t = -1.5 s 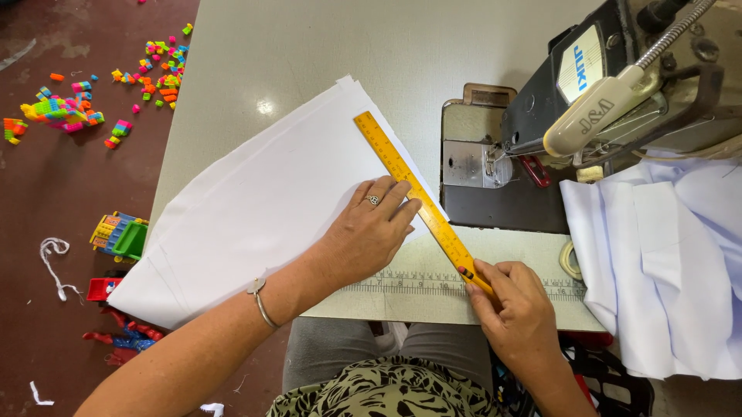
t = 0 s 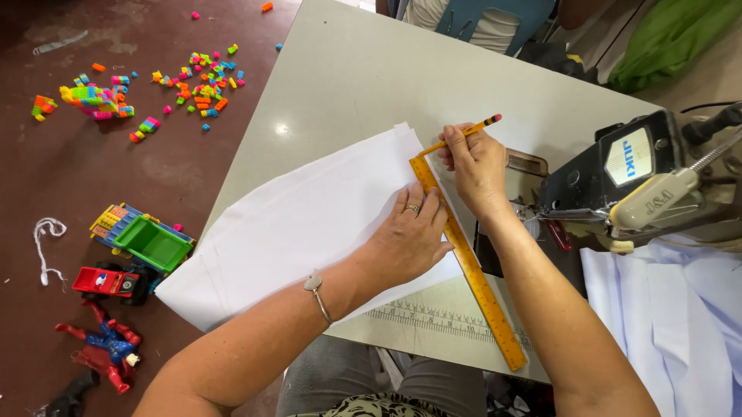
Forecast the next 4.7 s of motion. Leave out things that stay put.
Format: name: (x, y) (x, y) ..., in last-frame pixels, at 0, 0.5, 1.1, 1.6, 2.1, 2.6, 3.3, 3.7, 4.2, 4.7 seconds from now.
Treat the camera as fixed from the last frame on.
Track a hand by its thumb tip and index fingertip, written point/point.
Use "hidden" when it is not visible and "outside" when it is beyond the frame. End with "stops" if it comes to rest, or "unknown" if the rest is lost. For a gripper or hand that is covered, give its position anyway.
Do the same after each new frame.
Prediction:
yellow ruler: (465, 258) (468, 262) (512, 250) stops
yellow pencil with red eraser: (460, 136) (485, 180) (505, 297) (479, 315) (478, 316) (478, 316) (474, 311) (467, 347) (385, 407) (411, 401)
folded white fabric piece with curved edge: (315, 226) (315, 226) (323, 230) (325, 231) (325, 231) (329, 231) (333, 230) (339, 243) (375, 216) (371, 214)
left hand: (453, 244)/(441, 205) (453, 248)/(444, 203) (452, 276)/(441, 280) (451, 281)/(446, 278) (453, 282)/(448, 278) (460, 279)/(452, 278) (457, 284)/(455, 265) (376, 287)/(341, 225) (360, 252)/(371, 182) (415, 278)/(374, 216)
right hand: (451, 124)/(442, 140) (474, 190)/(484, 201) (499, 301)/(494, 275) (484, 312)/(470, 282) (484, 312)/(472, 284) (484, 311)/(472, 285) (490, 297)/(467, 272) (491, 332)/(467, 299) (405, 382)/(397, 343) (420, 374)/(414, 334)

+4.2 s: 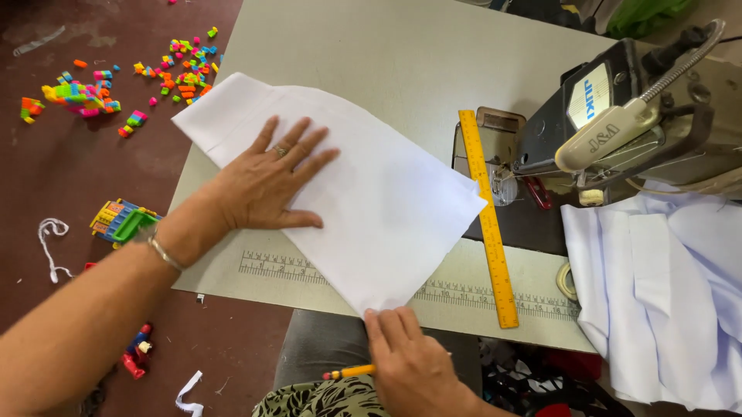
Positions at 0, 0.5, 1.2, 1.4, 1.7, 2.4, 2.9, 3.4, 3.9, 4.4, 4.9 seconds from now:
yellow ruler: (487, 215) (487, 215) (479, 213) (491, 204) (407, 218) (343, 188) (352, 188) (356, 189) stops
yellow pencil with red eraser: (359, 371) (383, 363) (520, 282) (543, 290) (481, 290) (506, 299) (455, 307) (439, 327) stops
folded white fabric piece with curved edge: (342, 185) (338, 184) (337, 183) (332, 181) (327, 180) (321, 178) stops
left hand: (326, 223)/(332, 150) (387, 245)/(338, 184) (417, 251)/(367, 196) (426, 261)/(374, 199) (395, 277)/(360, 202) (380, 275)/(347, 198) (388, 274)/(359, 196) stops
right hand: (380, 346)/(370, 310) (393, 337)/(384, 299) (498, 291)/(502, 271) (516, 287)/(518, 273) (459, 298)/(452, 278) (476, 282)/(457, 288) (428, 292)/(419, 285) (412, 305)/(408, 296) stops

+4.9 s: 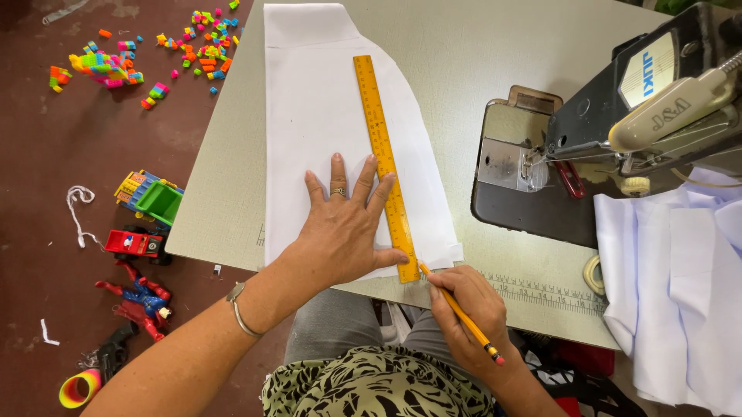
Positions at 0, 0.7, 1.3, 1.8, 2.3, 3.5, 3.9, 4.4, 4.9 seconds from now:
yellow ruler: (385, 167) (385, 166) (384, 167) (382, 166) (385, 168) (377, 140) (377, 138) (381, 138) (383, 138)
yellow pencil with red eraser: (460, 313) (462, 312) (478, 190) (411, 82) (410, 109) (443, 184) (440, 181) (463, 197) (469, 221)
left hand: (412, 258)/(390, 173) (412, 258)/(390, 172) (411, 260)/(388, 178) (407, 262)/(384, 174) (411, 262)/(387, 169) (407, 226)/(374, 143) (392, 154)/(357, 79) (395, 157)/(361, 77) (400, 155)/(362, 71)
right hand: (433, 290)/(429, 279) (434, 289)/(430, 280) (441, 182)/(433, 175) (393, 75)/(388, 68) (394, 106)/(385, 100) (430, 181)/(424, 167) (427, 176)/(421, 159) (449, 197)/(443, 178) (457, 221)/(450, 199)

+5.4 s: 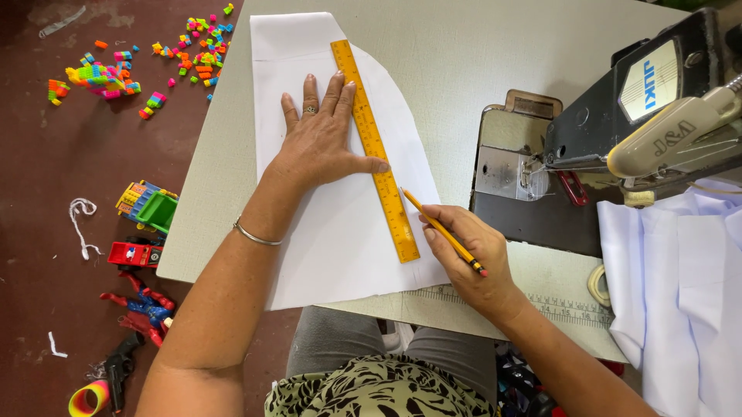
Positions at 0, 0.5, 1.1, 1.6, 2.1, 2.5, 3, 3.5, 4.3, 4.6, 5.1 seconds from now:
yellow ruler: (373, 149) (375, 149) (375, 149) (375, 148) (359, 152) (359, 152) (362, 148) (362, 154) (363, 158) stops
yellow pencil with red eraser: (444, 232) (435, 230) (438, 228) (438, 227) (462, 209) (518, 286) hidden hidden (478, 274) (463, 271) (429, 191)
left hand: (391, 167)/(349, 82) (391, 166)/(350, 81) (390, 167)/(349, 87) (389, 168)/(348, 87) (368, 173)/(340, 83) (368, 168)/(345, 83) (360, 137)/(346, 85) (372, 168)/(353, 95) (374, 175)/(348, 94) (377, 177)/(349, 95) (384, 176)/(354, 99)
right hand: (427, 231)/(424, 210) (424, 227)/(417, 209) (427, 224)/(419, 206) (427, 224)/(419, 205) (450, 211)/(444, 185) (483, 252)/(454, 235) unknown

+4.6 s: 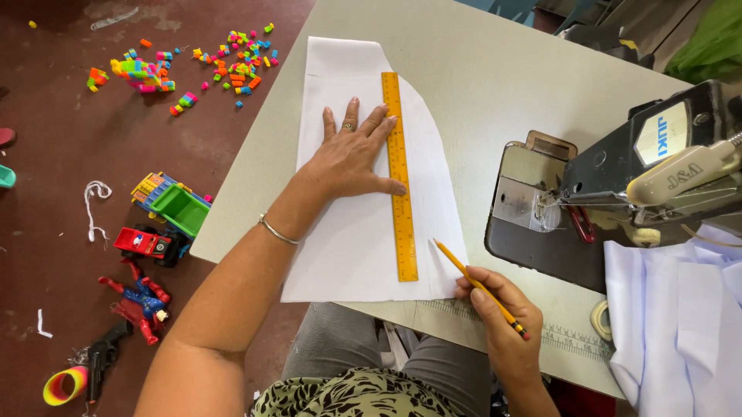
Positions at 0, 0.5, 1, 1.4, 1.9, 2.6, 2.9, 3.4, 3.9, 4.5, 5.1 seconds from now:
yellow pencil with red eraser: (480, 287) (458, 208) (437, 126) (433, 131) (434, 134) (430, 131) (429, 130) (422, 110) (417, 94) (415, 90) (419, 96)
right hand: (477, 293)/(470, 271) (449, 212)/(445, 191) (428, 128)/(426, 112) (424, 132)/(422, 116) (424, 134)/(422, 119) (424, 129)/(421, 114) (425, 127)/(420, 112) (418, 106)/(415, 93) (411, 90)/(408, 78) (410, 88)/(405, 77) (413, 95)/(407, 87)

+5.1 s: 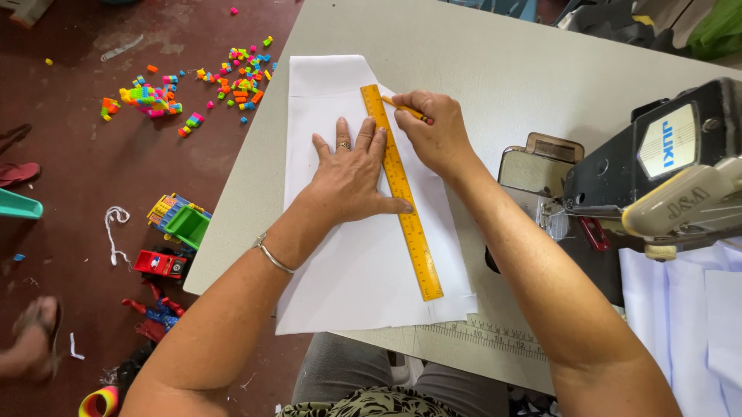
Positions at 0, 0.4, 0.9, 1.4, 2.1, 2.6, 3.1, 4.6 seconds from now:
yellow pencil with red eraser: (406, 110) (439, 168) (444, 161) (426, 158) (406, 108) (401, 108) (402, 105) (450, 190)
right hand: (399, 110)/(393, 101) (428, 172)/(420, 162) (435, 165)/(427, 150) (416, 159)/(410, 142) (395, 105)/(393, 94) (394, 105)/(390, 93) (393, 106)/(388, 94) (439, 196)/(427, 186)

